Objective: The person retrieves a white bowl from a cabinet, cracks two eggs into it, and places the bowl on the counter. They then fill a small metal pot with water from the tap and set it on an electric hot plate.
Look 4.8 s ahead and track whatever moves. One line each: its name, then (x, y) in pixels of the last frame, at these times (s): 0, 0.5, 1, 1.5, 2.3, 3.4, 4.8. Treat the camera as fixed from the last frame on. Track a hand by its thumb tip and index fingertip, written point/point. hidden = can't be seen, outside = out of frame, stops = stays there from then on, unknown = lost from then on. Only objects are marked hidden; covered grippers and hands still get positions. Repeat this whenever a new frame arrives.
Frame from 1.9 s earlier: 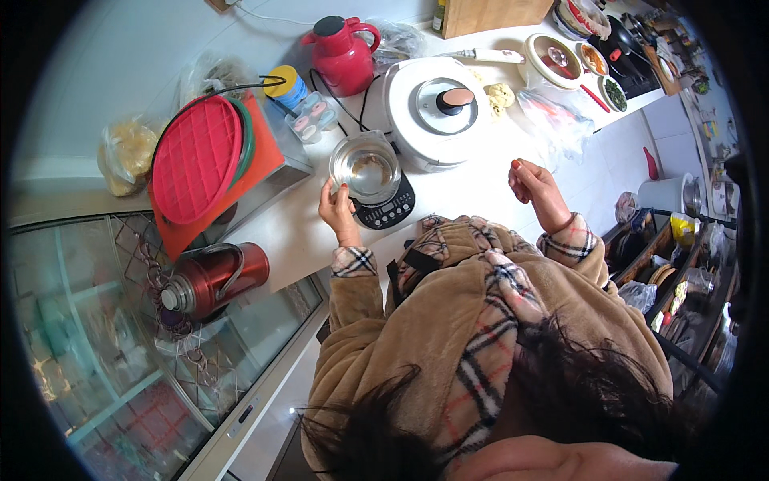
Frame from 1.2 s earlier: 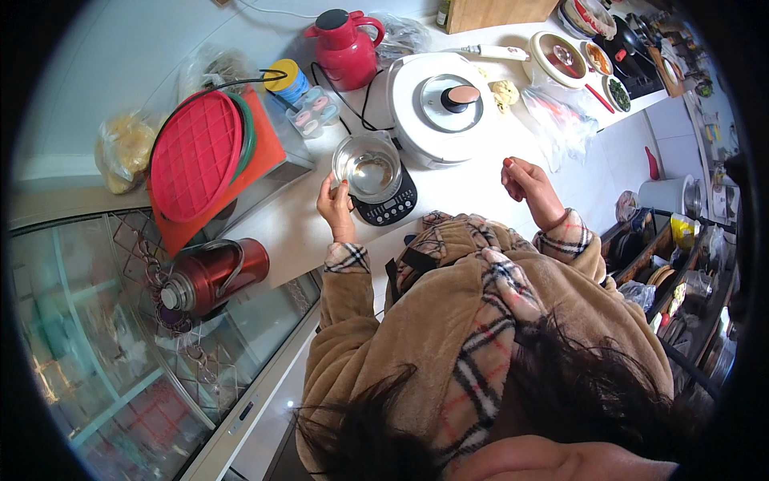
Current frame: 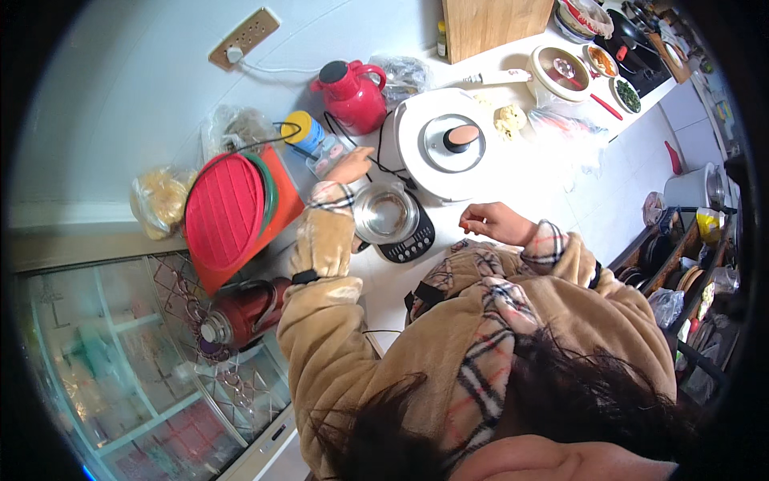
black power plug with cord: hidden hidden (330, 128) (280, 92) (249, 67) (260, 42) hidden
left hand: (365, 163)/(370, 149) (363, 158)/(364, 154) (333, 136)/(341, 131) (287, 93)/(290, 84) (248, 67)/(258, 65) (260, 44)/(270, 44) (411, 289)/(404, 282)
right hand: (465, 225)/(463, 225) (501, 212)/(497, 214) (471, 214)/(469, 217) (470, 219)/(467, 220) (485, 215)/(481, 217) (489, 205)/(486, 209) (470, 230)/(469, 233)

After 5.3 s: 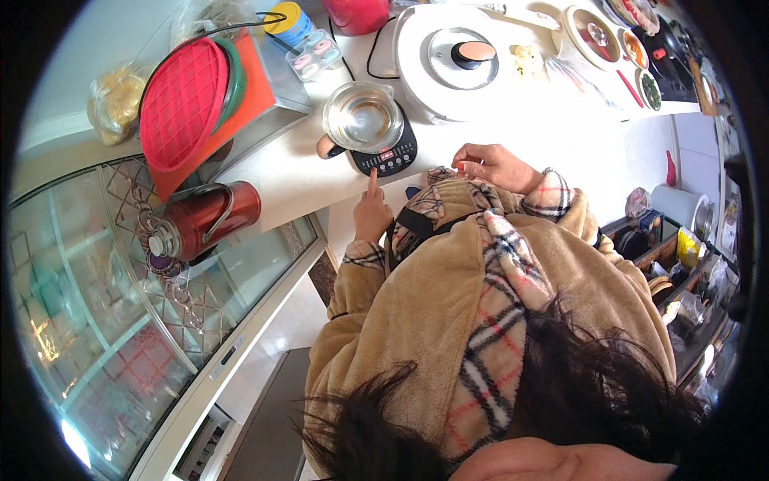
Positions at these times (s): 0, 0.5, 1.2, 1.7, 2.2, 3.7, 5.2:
glass kettle lid with copper and black knob: (463, 58) (463, 58) (460, 57) (362, 109) stops
left hand: (384, 205)/(381, 199) (402, 189)/(399, 189) (362, 190)/(356, 174) (347, 167)/(321, 137) (350, 161)/(325, 127) (352, 212)/(351, 213) (368, 202)/(369, 195)
right hand: (459, 164)/(458, 167) (470, 163)/(467, 166) (472, 64)/(469, 39) (377, 104)/(361, 82) (364, 119)/(349, 97) (461, 174)/(461, 156) (436, 225)/(439, 211)

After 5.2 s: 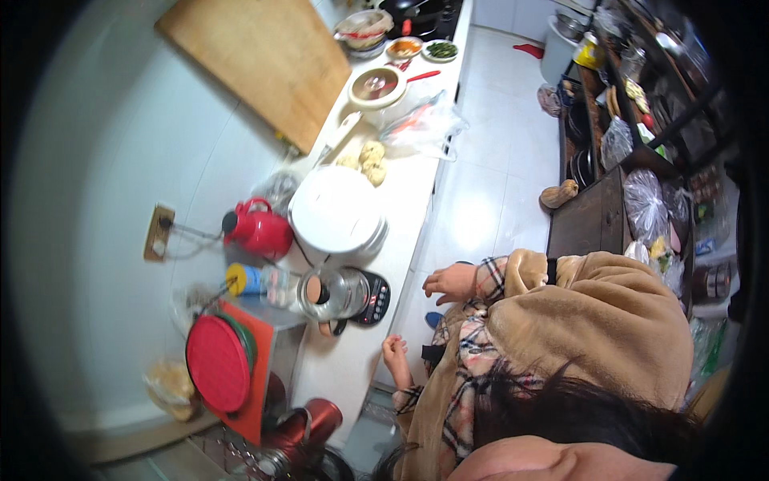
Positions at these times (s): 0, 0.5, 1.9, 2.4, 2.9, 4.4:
left hand: (397, 339)/(395, 335) (390, 294)/(395, 297) (475, 170)/(480, 172) (499, 104)/(501, 108) (499, 62)/(502, 63) outside
right hand: (439, 303)/(431, 294) (485, 232)/(480, 222) (541, 168)/(536, 162) (535, 100)/(531, 99) (540, 52)/(538, 52) outside

